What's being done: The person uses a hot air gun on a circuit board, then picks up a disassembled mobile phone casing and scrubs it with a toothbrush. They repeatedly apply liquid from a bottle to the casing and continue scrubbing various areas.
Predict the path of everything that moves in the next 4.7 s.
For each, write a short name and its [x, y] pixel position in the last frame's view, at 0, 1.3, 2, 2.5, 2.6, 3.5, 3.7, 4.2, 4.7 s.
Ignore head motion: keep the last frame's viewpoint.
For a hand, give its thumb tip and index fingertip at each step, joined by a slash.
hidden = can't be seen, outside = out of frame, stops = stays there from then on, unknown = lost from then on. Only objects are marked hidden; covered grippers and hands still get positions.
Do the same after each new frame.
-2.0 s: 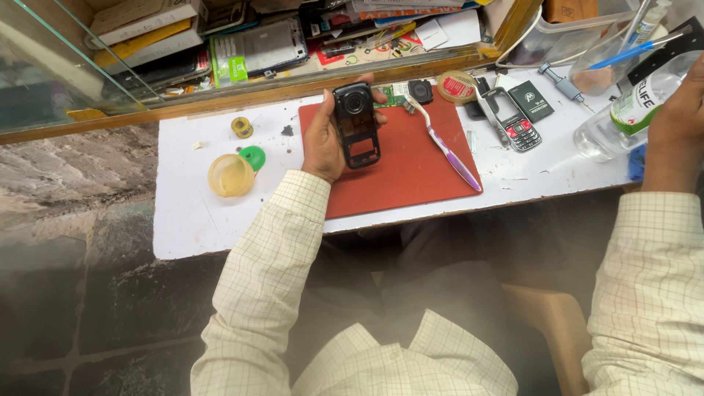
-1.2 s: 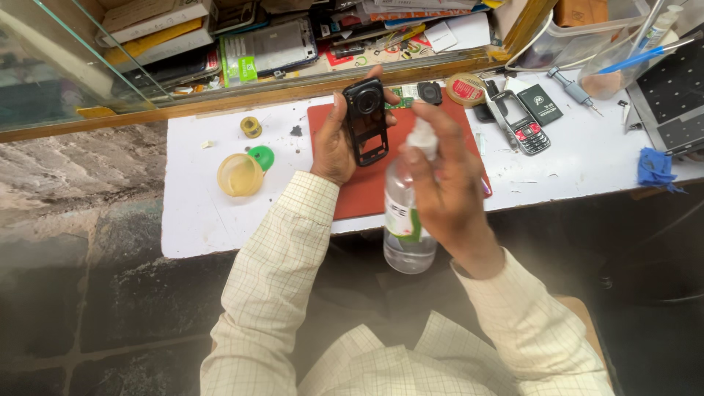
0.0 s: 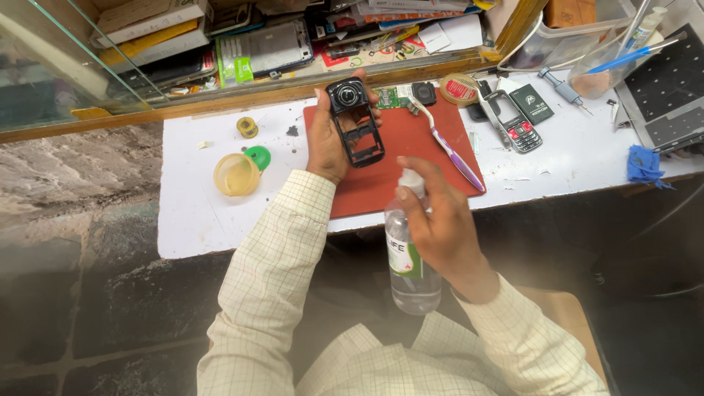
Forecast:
black phone casing: [354, 121] [361, 126] [362, 132] [363, 134] [365, 134] [359, 131] [358, 136] stops
clear spray bottle with green label: [412, 249] hidden [632, 127] stops
white and purple toothbrush: [444, 144] [444, 144] [395, 135] [403, 125] [384, 138] [388, 131] [384, 139] [379, 135] [370, 149]
left hand: [315, 87]/[361, 71] [327, 92]/[373, 84] [329, 94]/[374, 87] [330, 97]/[374, 87] [329, 97]/[377, 87] [310, 96]/[365, 93] [312, 96]/[367, 91] [315, 94]/[371, 94] [301, 96]/[365, 88]

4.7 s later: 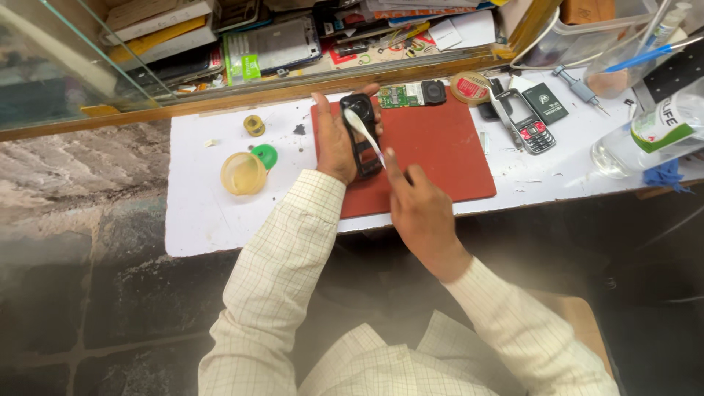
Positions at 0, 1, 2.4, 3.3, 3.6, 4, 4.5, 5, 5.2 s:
black phone casing: [362, 134] [357, 127] [351, 129] [367, 132] [364, 135] [366, 135] [361, 127] [355, 140] [346, 151]
white and purple toothbrush: [382, 157] [383, 175] [386, 211] [376, 153] [388, 138] [392, 148] [404, 145] [415, 156] [442, 166]
left hand: [308, 95]/[374, 86] [336, 89]/[356, 84] [326, 89]/[354, 86] [321, 93]/[378, 90] [316, 93]/[377, 88] [345, 110]/[376, 89] [382, 138]/[382, 93] [354, 127]/[360, 111] [338, 152]/[341, 131]
right hand: [395, 188]/[387, 152] [397, 205]/[391, 169] [397, 239]/[392, 204] [395, 181]/[388, 140] [394, 177]/[384, 138] [409, 174]/[401, 138] [422, 178]/[405, 142] [427, 179]/[422, 151] [450, 192]/[449, 165]

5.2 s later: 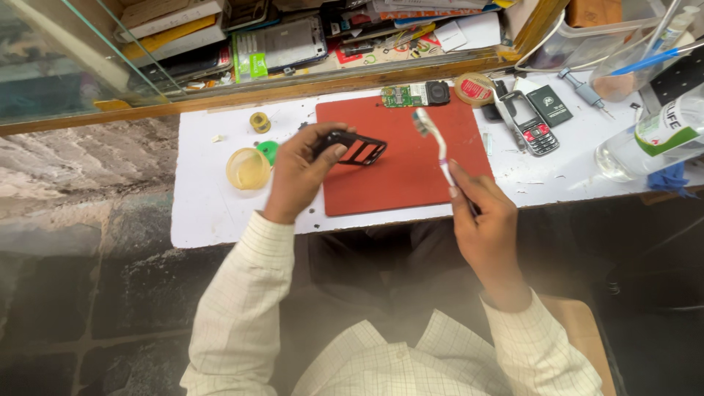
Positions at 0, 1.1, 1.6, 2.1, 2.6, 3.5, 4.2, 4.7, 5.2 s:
black phone casing: [349, 147] [378, 145] [378, 147] [376, 148] [379, 149] [375, 149] [375, 147] [376, 147] [376, 138]
white and purple toothbrush: [443, 163] [396, 185] [401, 183] [400, 181] [405, 177] [409, 171] [404, 179] [398, 176] [447, 131]
left hand: [340, 148]/[344, 128] [367, 165]/[368, 147] [366, 168]/[366, 150] [364, 169]/[365, 151] [366, 170]/[366, 153] [363, 169]/[367, 152] [363, 170]/[367, 152] [365, 170]/[368, 152] [354, 163]/[365, 144]
right hand: [451, 188]/[451, 162] [426, 199]/[418, 165] [427, 195]/[417, 166] [422, 202]/[412, 171] [419, 208]/[410, 170] [421, 202]/[412, 169] [421, 206]/[410, 173] [421, 201]/[411, 167] [445, 157]/[440, 142]

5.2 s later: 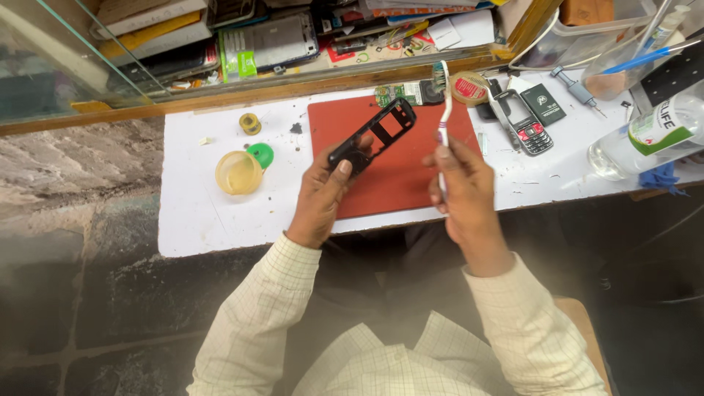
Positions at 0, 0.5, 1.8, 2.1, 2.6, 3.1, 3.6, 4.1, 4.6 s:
black phone casing: [372, 137] [364, 165] stops
white and purple toothbrush: [443, 130] [424, 182] [411, 200] [408, 190] [429, 180] [426, 182] [425, 189] [423, 182] [393, 190]
left hand: [350, 164]/[360, 143] [353, 171]/[335, 145] [363, 196]/[343, 162] stops
right hand: [441, 157]/[436, 142] [436, 205]/[433, 177] [430, 216]/[413, 195] [432, 203]/[411, 184] [454, 202]/[439, 185] [452, 203]/[436, 181] [446, 212]/[435, 190] [444, 208]/[431, 186] [409, 218]/[395, 192]

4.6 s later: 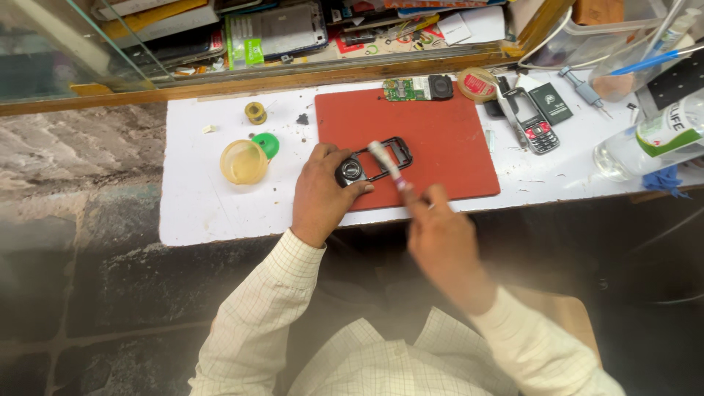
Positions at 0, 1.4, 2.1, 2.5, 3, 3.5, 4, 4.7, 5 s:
black phone casing: [374, 162] [379, 146] [380, 144] [391, 147] [394, 141] [391, 128] stops
white and purple toothbrush: [400, 184] [393, 197] [402, 191] [409, 138] [420, 113] [439, 160] [429, 165] [431, 167] [404, 183]
left hand: [370, 188]/[349, 153] [364, 162]/[355, 147] [367, 164]/[355, 145] [385, 180]/[359, 144] [403, 137]/[409, 99] [409, 131]/[413, 111] [406, 136]/[411, 120] [401, 136]/[409, 118] [405, 132]/[410, 119]
right hand: [416, 212]/[403, 186] [423, 224]/[411, 195] [425, 213]/[419, 189] [410, 162]/[412, 152] [404, 142]/[399, 135] [447, 187]/[447, 155] [436, 197]/[432, 162] [438, 200]/[433, 164] [424, 211]/[414, 172]

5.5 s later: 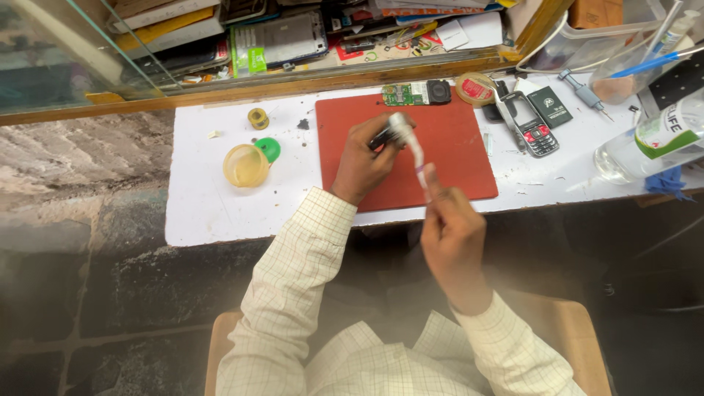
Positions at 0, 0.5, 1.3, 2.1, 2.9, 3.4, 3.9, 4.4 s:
black phone casing: [385, 135] [383, 136] [382, 135] [380, 133] [374, 135] [365, 142] [380, 156] [373, 155]
white and purple toothbrush: [420, 171] [419, 172] [421, 166] [415, 160] [407, 167] [425, 170] [392, 188] [393, 181]
left hand: [405, 134]/[409, 125] [407, 133]/[410, 125] [403, 134]/[407, 124] [401, 129]/[406, 123] [396, 133]/[406, 121] [354, 123]/[368, 104] [365, 160]/[372, 145] [357, 157]/[366, 144]
right hand: [427, 205]/[420, 167] [438, 200]/[427, 165] [439, 199]/[426, 162] [421, 199]/[414, 160] [420, 192]/[418, 160] [432, 192]/[430, 167] [408, 218]/[403, 184] [413, 211]/[400, 176]

